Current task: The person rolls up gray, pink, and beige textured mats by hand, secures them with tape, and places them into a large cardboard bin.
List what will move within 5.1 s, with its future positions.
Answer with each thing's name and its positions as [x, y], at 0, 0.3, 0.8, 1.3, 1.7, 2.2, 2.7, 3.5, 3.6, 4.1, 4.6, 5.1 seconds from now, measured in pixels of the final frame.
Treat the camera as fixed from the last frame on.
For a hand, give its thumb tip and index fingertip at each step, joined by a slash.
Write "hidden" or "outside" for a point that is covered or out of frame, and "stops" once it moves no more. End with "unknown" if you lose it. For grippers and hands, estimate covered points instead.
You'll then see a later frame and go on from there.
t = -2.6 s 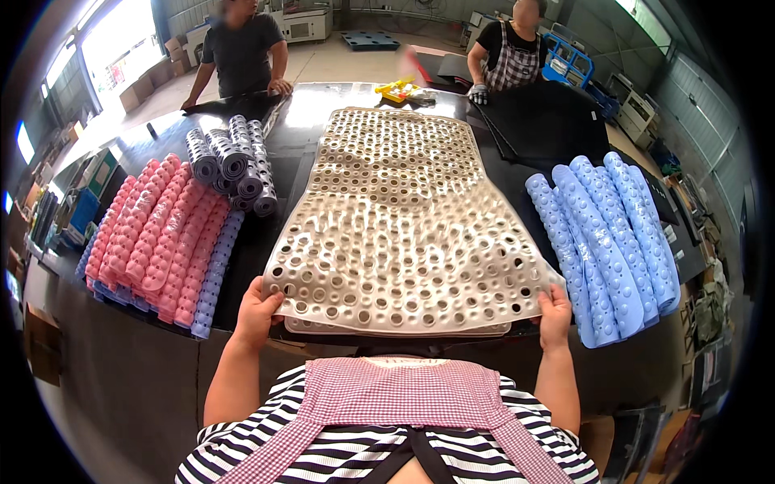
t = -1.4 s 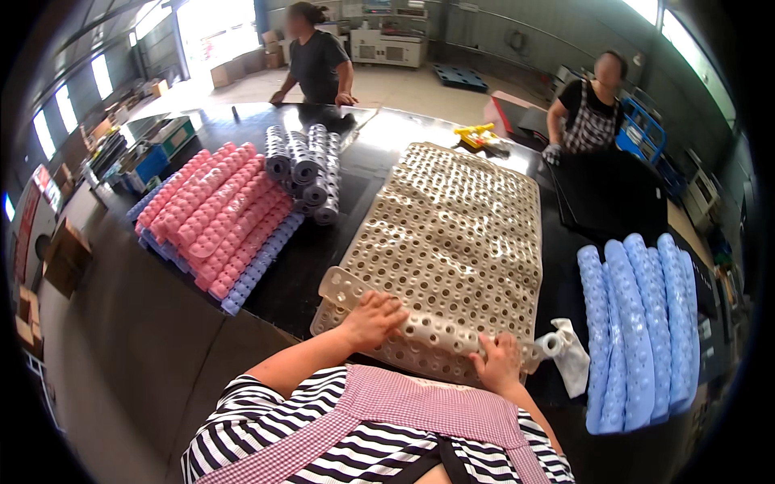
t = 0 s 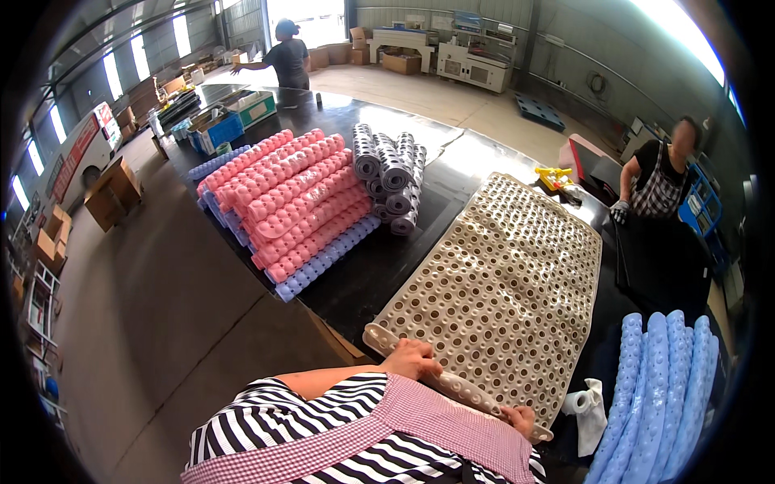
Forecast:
beige perforated bath mat: [496, 296] [493, 297] [496, 300] [497, 299] [499, 300] [498, 297] [498, 298] [499, 293] [499, 294] [501, 299] [500, 304] [510, 289]
left hand: [428, 377]/[438, 373] [428, 383]/[436, 374] [428, 377]/[438, 372] [440, 360]/[434, 349] [438, 362]/[417, 345] [436, 362]/[415, 350] [427, 358]/[416, 349] [433, 347]/[420, 338] [433, 349]/[421, 339] [435, 344]/[429, 337] [439, 341]/[438, 330] [488, 304]/[482, 271]
right hand: [502, 422]/[504, 411] [500, 424]/[504, 415] [503, 418]/[507, 410] [514, 405]/[522, 400] [512, 402]/[520, 403] [506, 412]/[518, 411] [508, 409]/[520, 411] [511, 400]/[523, 403] [510, 400]/[522, 404] [522, 400]/[529, 394] [508, 414]/[527, 390] [540, 342]/[560, 324]

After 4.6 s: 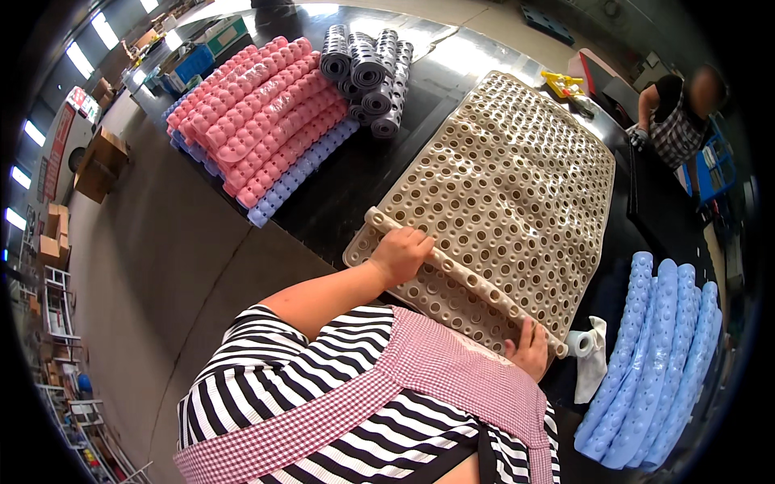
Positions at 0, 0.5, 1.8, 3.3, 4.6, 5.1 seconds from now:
beige perforated bath mat: [499, 218] [511, 200] [524, 194] [504, 222] [513, 205] [523, 192]
left hand: [428, 260]/[428, 246] [484, 216]/[477, 177] [479, 199]/[486, 181] [483, 257]/[485, 222] [513, 197]/[507, 167] [496, 206]/[510, 181]
right hand: [507, 344]/[527, 319] [544, 265]/[566, 246] [548, 242]/[559, 239] [534, 274]/[544, 265] [535, 258]/[556, 239] [545, 239]/[562, 219]

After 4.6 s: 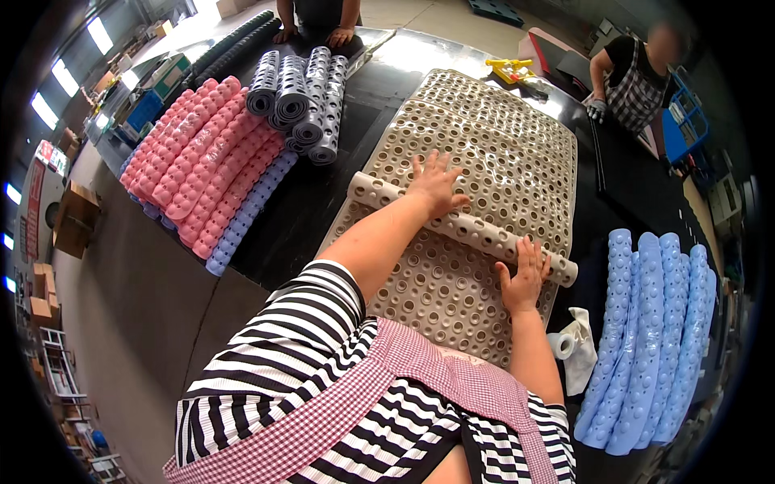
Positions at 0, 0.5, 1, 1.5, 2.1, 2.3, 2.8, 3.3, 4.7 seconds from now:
beige perforated bath mat: [472, 212] [482, 196] [454, 256] [464, 244] [480, 228] [483, 225] [452, 278] [468, 270] [458, 271]
roll of clear tape: [561, 345] [561, 345] [561, 345] [561, 345] [561, 345] [561, 345] [561, 345] [561, 345] [467, 273]
left hand: [470, 204]/[461, 172] [454, 216]/[466, 187] [419, 285]/[438, 262] [444, 251]/[452, 236] [436, 244]/[459, 204] [437, 239]/[455, 205] [413, 299]/[435, 256] [429, 289]/[459, 256] [460, 279]/[473, 260]
right hand: [503, 264]/[523, 241] [512, 241]/[528, 217] [485, 324]/[502, 303] [488, 291]/[516, 264] [494, 259]/[520, 245] [504, 259]/[518, 241] [489, 312]/[495, 296] [562, 306]/[571, 294] [472, 256]/[469, 261]

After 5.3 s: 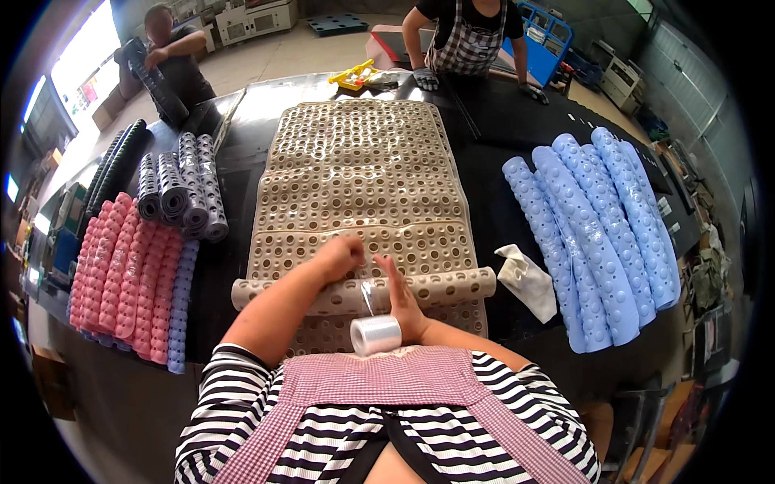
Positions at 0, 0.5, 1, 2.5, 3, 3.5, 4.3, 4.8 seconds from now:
beige perforated bath mat: [363, 286] [365, 271] [380, 235] [383, 193] [398, 280] [390, 272] [368, 258] [360, 260]
roll of clear tape: [375, 335] [371, 297] [358, 254] [343, 185] [334, 303] [332, 301] [360, 257] [374, 282]
left hand: [361, 261]/[359, 257] [346, 264]/[347, 252] [342, 248]/[343, 232] [334, 209]/[335, 186] [362, 293]/[371, 269] [338, 281]/[345, 255] [356, 293]/[343, 253] [347, 293]/[339, 263]
right hand: [363, 324]/[391, 257] [364, 291]/[366, 247] [357, 250]/[350, 241] [345, 192]/[346, 182] [344, 302]/[337, 293] [341, 308]/[335, 299] [359, 245]/[351, 246] [368, 278]/[361, 266]

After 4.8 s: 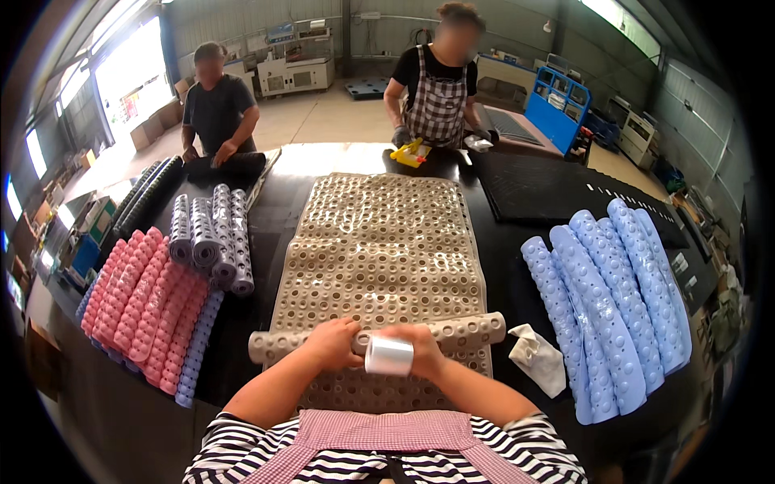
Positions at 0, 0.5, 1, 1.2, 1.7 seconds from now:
beige perforated bath mat: [378, 334] [363, 337] [359, 296] [364, 288] [366, 329]
roll of clear tape: [389, 356] [384, 336] [375, 283] [378, 334] [393, 319]
left hand: [362, 363]/[357, 334] [361, 317]/[362, 306] [360, 317]/[356, 280] [354, 306]/[358, 273] [365, 317]/[360, 303]
right hand: [384, 351]/[378, 340] [380, 333]/[375, 323] [374, 273]/[366, 274] [375, 335]/[365, 312] [388, 310]/[381, 304]

